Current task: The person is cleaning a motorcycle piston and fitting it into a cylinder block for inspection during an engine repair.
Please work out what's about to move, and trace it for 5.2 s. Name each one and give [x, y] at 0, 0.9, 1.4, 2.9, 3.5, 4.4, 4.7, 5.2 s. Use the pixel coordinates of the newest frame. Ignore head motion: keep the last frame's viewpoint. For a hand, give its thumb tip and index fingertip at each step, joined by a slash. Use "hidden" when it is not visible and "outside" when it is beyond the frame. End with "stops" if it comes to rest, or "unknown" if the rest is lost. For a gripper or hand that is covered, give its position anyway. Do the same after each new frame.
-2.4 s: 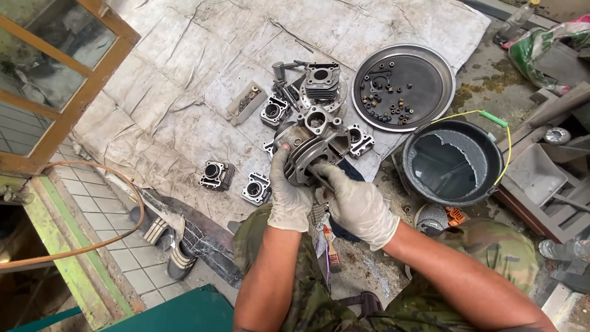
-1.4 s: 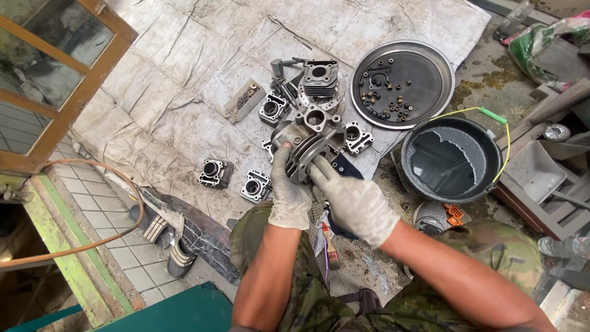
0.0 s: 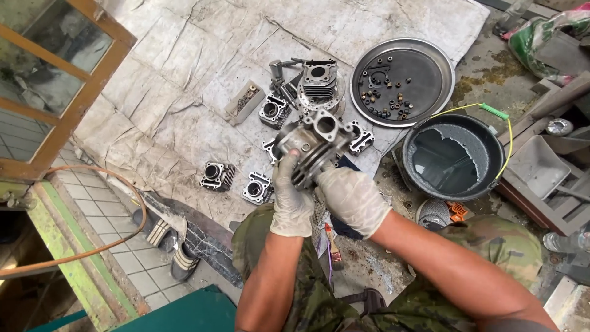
finned aluminium cylinder block with green gasket: [312, 148] [316, 152] [305, 147] [301, 146] [311, 151] [326, 153] [321, 151] [346, 143]
left hand: [297, 146]/[296, 145] [296, 144]/[303, 144] [284, 146]/[285, 143] [279, 147]/[286, 144] [290, 150]/[289, 148] [308, 152]/[307, 154] [298, 149]/[308, 144] [323, 165]/[319, 149]
right hand: [346, 199]/[316, 177] [327, 222]/[295, 184] [347, 194]/[312, 171] [328, 212]/[305, 175] [349, 203]/[318, 178] [339, 201]/[318, 175] [310, 207]/[292, 182] [321, 183]/[320, 176]

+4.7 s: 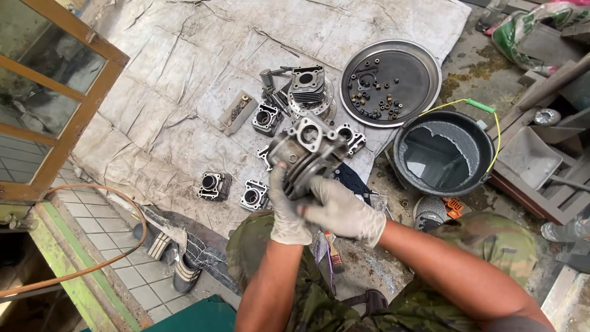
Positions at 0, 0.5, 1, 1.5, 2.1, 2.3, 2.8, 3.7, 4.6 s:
finned aluminium cylinder block with green gasket: [306, 155] [331, 146] [309, 147] [292, 156] [287, 158] [305, 159] [280, 165] [291, 158] [315, 159]
left hand: [283, 154]/[294, 149] [310, 169]/[307, 154] [262, 152]/[282, 159] [258, 150]/[270, 176] [275, 160]/[288, 166] [272, 161]/[286, 165] [268, 151]/[297, 146] [254, 155]/[276, 146] [266, 158]/[294, 137]
right hand: [298, 211]/[280, 187] [308, 187]/[308, 180] [322, 190]/[322, 177] [312, 192]/[302, 166] [338, 216]/[304, 178] [324, 186]/[322, 197] [315, 232]/[294, 210] [332, 206]/[307, 170] [343, 163]/[329, 171]

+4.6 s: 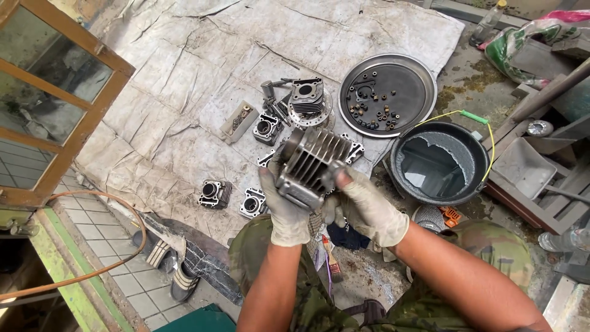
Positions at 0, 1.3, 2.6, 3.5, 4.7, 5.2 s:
finned aluminium cylinder block with green gasket: [312, 166] [238, 251] [262, 259] [243, 239] [249, 241] [251, 240]
left hand: [264, 164]/[292, 145] [265, 274]/[187, 244] [255, 310]/[264, 229] [246, 236]/[241, 200] [259, 244]/[257, 212] [261, 248]/[261, 215]
right hand: [339, 170]/[326, 178] [332, 220]/[325, 209] [292, 263]/[276, 258] [285, 250]/[274, 246] [292, 251]/[276, 246] [278, 252]/[273, 248]

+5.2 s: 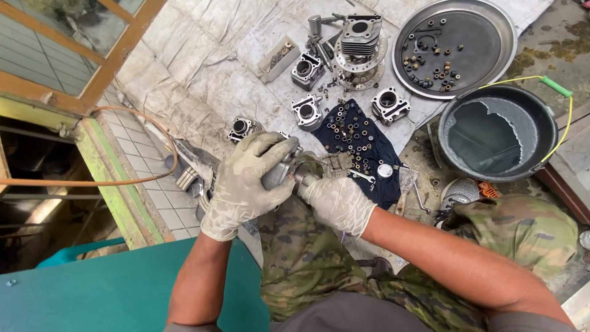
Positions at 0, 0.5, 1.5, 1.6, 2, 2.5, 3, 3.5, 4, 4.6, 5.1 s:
finned aluminium cylinder block with green gasket: [282, 169] [283, 174] [272, 172] [275, 179] [280, 200] [267, 195] [244, 185] [276, 183] [290, 183] [273, 144] [294, 104]
small grey piece of sandpaper: hidden hidden hidden hidden hidden hidden [296, 142] [301, 154] [317, 137] [398, 122] [384, 189]
left hand: [290, 179]/[296, 144] [288, 176]/[292, 143] [276, 175]/[275, 140] [283, 187]/[281, 152] [308, 235]/[287, 211] [277, 217]/[261, 191] [210, 175]/[205, 151] [242, 175]/[240, 157] [262, 186]/[251, 170] [228, 137]/[228, 110] [271, 88]/[260, 76]
right hand: [304, 190]/[299, 185] [303, 211]/[283, 184] [310, 206]/[286, 178] [292, 207]/[277, 188] [314, 188]/[292, 204] [296, 215]/[282, 197] [328, 152]/[305, 133] [314, 177]/[300, 147] [330, 198]/[312, 139] [403, 131]/[402, 120] [399, 194]/[400, 194]

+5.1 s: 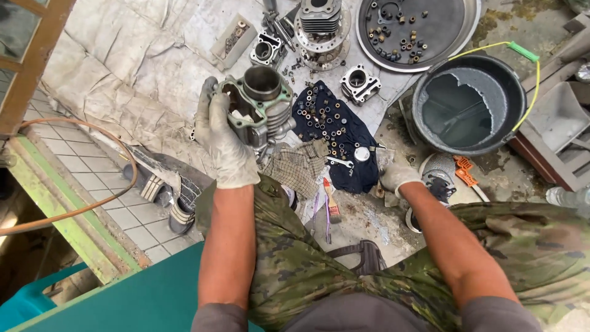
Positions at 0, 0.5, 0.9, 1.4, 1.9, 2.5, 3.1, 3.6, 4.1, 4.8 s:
finned aluminium cylinder block with green gasket: [258, 108] [242, 102] [251, 107] [270, 105] [291, 116] [292, 108] [253, 117] [239, 120] [259, 112] [288, 115]
silver piston: [362, 154] [362, 154] [362, 154] [362, 154] [362, 154] [362, 154] [362, 154] [362, 154] [359, 158] [352, 58]
small grey piece of sandpaper: [367, 181] [362, 200] stops
left hand: [228, 94]/[213, 79] [212, 90]/[193, 78] [233, 96]/[207, 81] [253, 94]/[231, 71] [255, 96]/[246, 67] [257, 97]/[286, 90] [215, 117]/[222, 98] [222, 119]/[232, 109] [221, 109]/[235, 103] [241, 116]/[275, 78]
right hand: [380, 179]/[381, 178] [364, 193]/[370, 194] [359, 175]/[369, 149] [322, 99]/[302, 105] [335, 114]/[311, 99] [294, 150]/[303, 96] [364, 75]/[356, 89] [356, 154]/[363, 130] [361, 169]/[360, 154] [355, 94]/[359, 14]

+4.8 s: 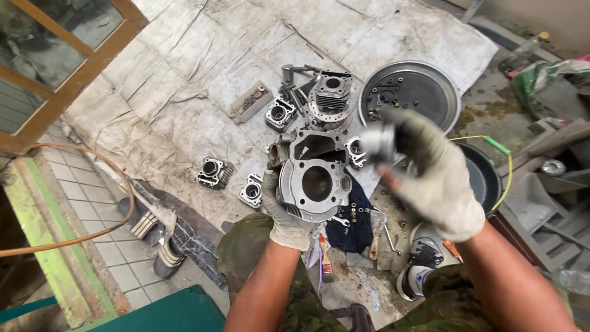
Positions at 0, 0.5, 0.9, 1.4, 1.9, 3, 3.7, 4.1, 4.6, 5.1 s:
finned aluminium cylinder block with green gasket: [312, 175] [346, 202] [348, 200] [348, 200] [351, 201] [349, 198] [351, 198] [350, 197] [353, 198] [353, 201]
silver piston: [378, 144] [364, 214] [365, 209] [365, 208] [369, 209] [371, 203] [372, 203] [371, 201] [372, 200] [373, 210]
left hand: [272, 171]/[304, 144] [312, 193]/[340, 172] [314, 191]/[335, 169] [314, 191]/[332, 172] [316, 191]/[342, 174] [316, 190]/[349, 171] [317, 189]/[350, 174] [315, 188]/[336, 178] [319, 188]/[342, 178] [319, 188]/[341, 175]
right hand: [378, 170]/[384, 115] [372, 241]/[366, 188] [374, 235]/[366, 184] [377, 234]/[366, 181] [372, 236]/[369, 184] [374, 234]/[371, 177] [372, 236]/[367, 174] [381, 219]/[361, 177] [380, 218]/[365, 176] [381, 227]/[359, 183]

